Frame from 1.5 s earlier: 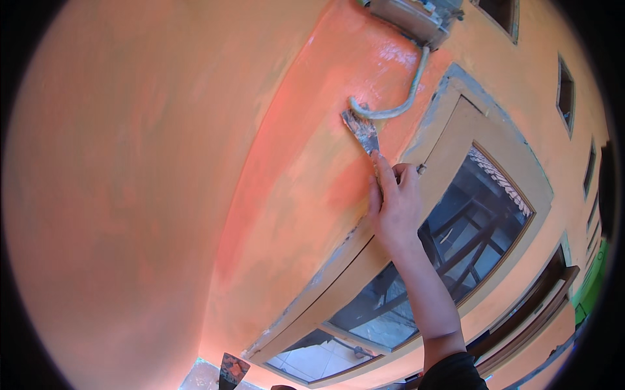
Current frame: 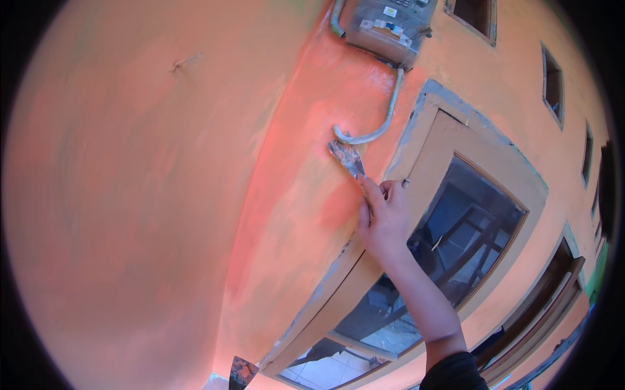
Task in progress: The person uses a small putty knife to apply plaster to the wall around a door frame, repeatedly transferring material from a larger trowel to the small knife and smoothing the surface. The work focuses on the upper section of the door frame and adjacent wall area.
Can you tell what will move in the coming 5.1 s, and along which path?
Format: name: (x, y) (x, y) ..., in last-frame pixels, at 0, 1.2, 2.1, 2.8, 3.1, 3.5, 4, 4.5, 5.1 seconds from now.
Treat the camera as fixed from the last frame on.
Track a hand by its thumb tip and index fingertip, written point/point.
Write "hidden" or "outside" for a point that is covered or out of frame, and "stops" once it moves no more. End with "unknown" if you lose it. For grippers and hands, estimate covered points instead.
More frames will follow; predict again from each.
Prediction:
narrow putty knife: (355, 171) (359, 178) (372, 149) (371, 195) (372, 262) (351, 329) (313, 377) (320, 367) (329, 354)
wide trowel with plaster: (240, 376) outside outside (241, 387) (240, 386) (246, 388) (257, 379) (266, 364) (279, 342)
left hand: outside outside outside outside outside outside outside outside (275, 374)/(263, 371)
right hand: (369, 202)/(369, 178) (370, 208)/(370, 184) (382, 188)/(383, 160) (380, 225)/(380, 197) (386, 284)/(380, 263) (372, 339)/(349, 343) outside outside (346, 382)/(331, 387)

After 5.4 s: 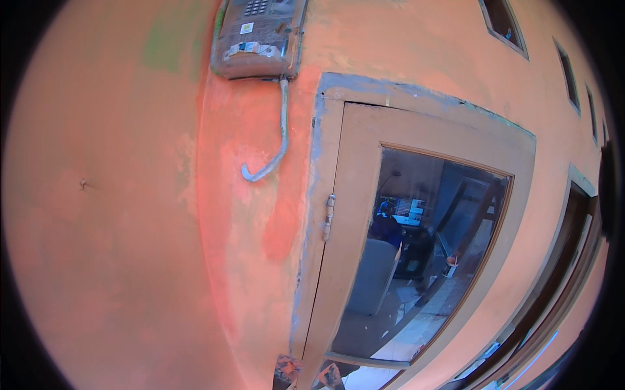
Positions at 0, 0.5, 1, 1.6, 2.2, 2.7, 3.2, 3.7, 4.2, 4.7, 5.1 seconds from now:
narrow putty knife: (332, 378) (353, 380) (378, 372) (378, 364) (397, 380) (425, 361) (414, 343) (422, 350) (394, 377) (398, 348) (496, 232)
wide trowel with plaster: (284, 375) (300, 380) (304, 374) (315, 366) (333, 381) (336, 382) (322, 378) (330, 378) (324, 378) (320, 379) (299, 386)
right hand: outside outside (392, 381)/outside (391, 378)/(372, 381) outside (435, 373)/(411, 373) (431, 356)/(403, 360) (439, 364)/(423, 360) (414, 382)/(401, 382) (410, 363)/(397, 358) (529, 269)/(508, 217)

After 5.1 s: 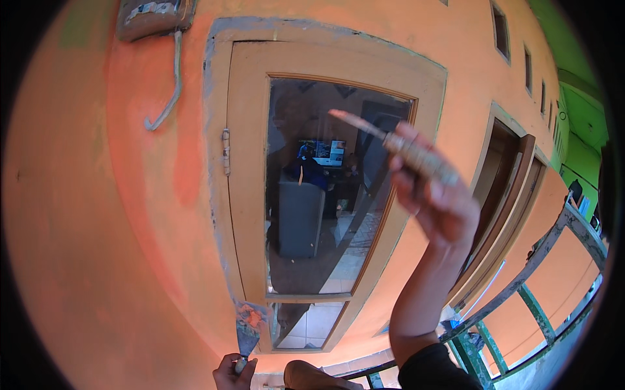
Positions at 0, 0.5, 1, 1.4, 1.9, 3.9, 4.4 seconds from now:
narrow putty knife: (389, 139) (386, 9) (376, 6) (370, 5) outside (366, 1) outside
wide trowel with plaster: (248, 336) (263, 336) (261, 330) (258, 327) (252, 325) (246, 333) (247, 333)
left hand: (254, 361)/(246, 359) (265, 362)/(259, 360) (264, 356)/(258, 353) (261, 354)/(256, 352) (255, 352)/(250, 352) (252, 358)/(247, 357) (253, 358)/(248, 358)
right hand: (434, 173)/(405, 128) outside outside outside outside outside outside

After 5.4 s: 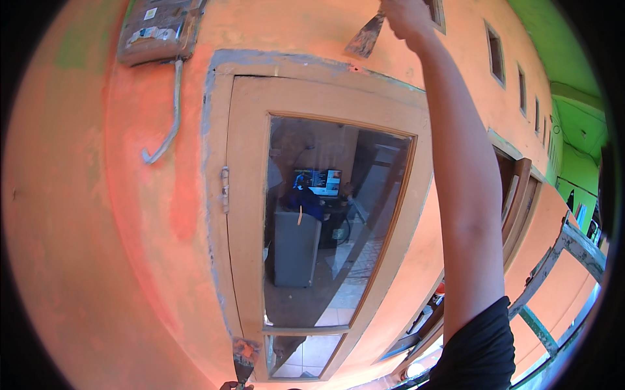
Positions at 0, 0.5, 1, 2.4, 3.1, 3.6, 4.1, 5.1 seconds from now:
narrow putty knife: (375, 23) (330, 273) (286, 340) (441, 107) (370, 41) (359, 37) (364, 28) (364, 29)
wide trowel with plaster: (244, 363) (234, 357) (231, 362) (239, 368) (243, 363) (240, 359) stops
left hand: (250, 389)/(246, 388) (250, 389)/(239, 384) outside outside (254, 387)/outside (251, 382)/(241, 387) stops
right hand: outside/(386, 11) (378, 255)/(358, 243) (307, 334)/(303, 326) (422, 88)/(421, 103) (369, 11)/(379, 29) (354, 8)/(368, 24) outside/(378, 9) outside/(380, 9)

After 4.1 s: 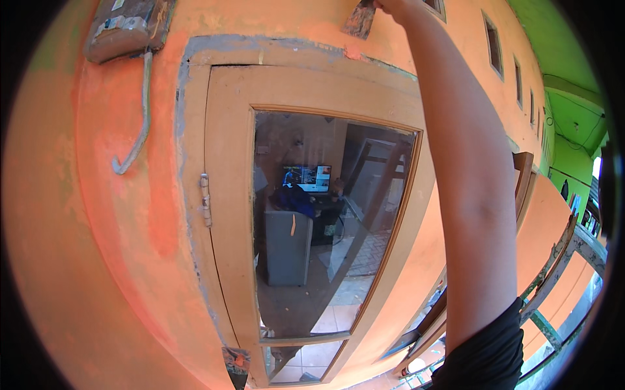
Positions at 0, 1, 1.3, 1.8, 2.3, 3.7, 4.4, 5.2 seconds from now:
narrow putty knife: (364, 12) (365, 12) (370, 9) (359, 16) outside outside (367, 11) (302, 0)
wide trowel with plaster: (237, 370) (234, 373) (231, 373) (231, 371) (232, 372) (232, 380) (230, 379) (227, 382)
right hand: outside outside outside outside/(366, 2) outside outside outside outside/(306, 4)

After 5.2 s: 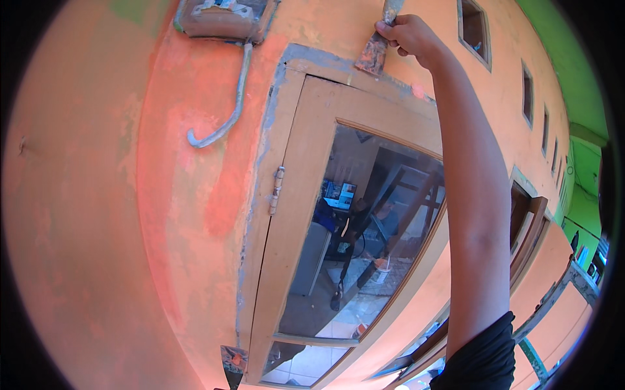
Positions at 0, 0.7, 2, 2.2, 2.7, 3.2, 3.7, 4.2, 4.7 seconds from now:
narrow putty knife: (382, 34) (373, 35) (381, 31) (377, 31) (420, 19) (404, 46) (435, 171) (376, 318) (371, 333)
wide trowel with plaster: (233, 369) hidden (231, 374) (230, 375) (230, 377) (237, 376) (246, 376) (260, 377) (268, 375)
right hand: (373, 26)/(384, 38) (370, 26)/(377, 29) (376, 24)/(383, 30) (372, 25)/(380, 30) (424, 13)/(420, 12) (403, 37)/(407, 41) (442, 163)/(435, 163) (377, 317)/(376, 310) (367, 333)/(365, 331)

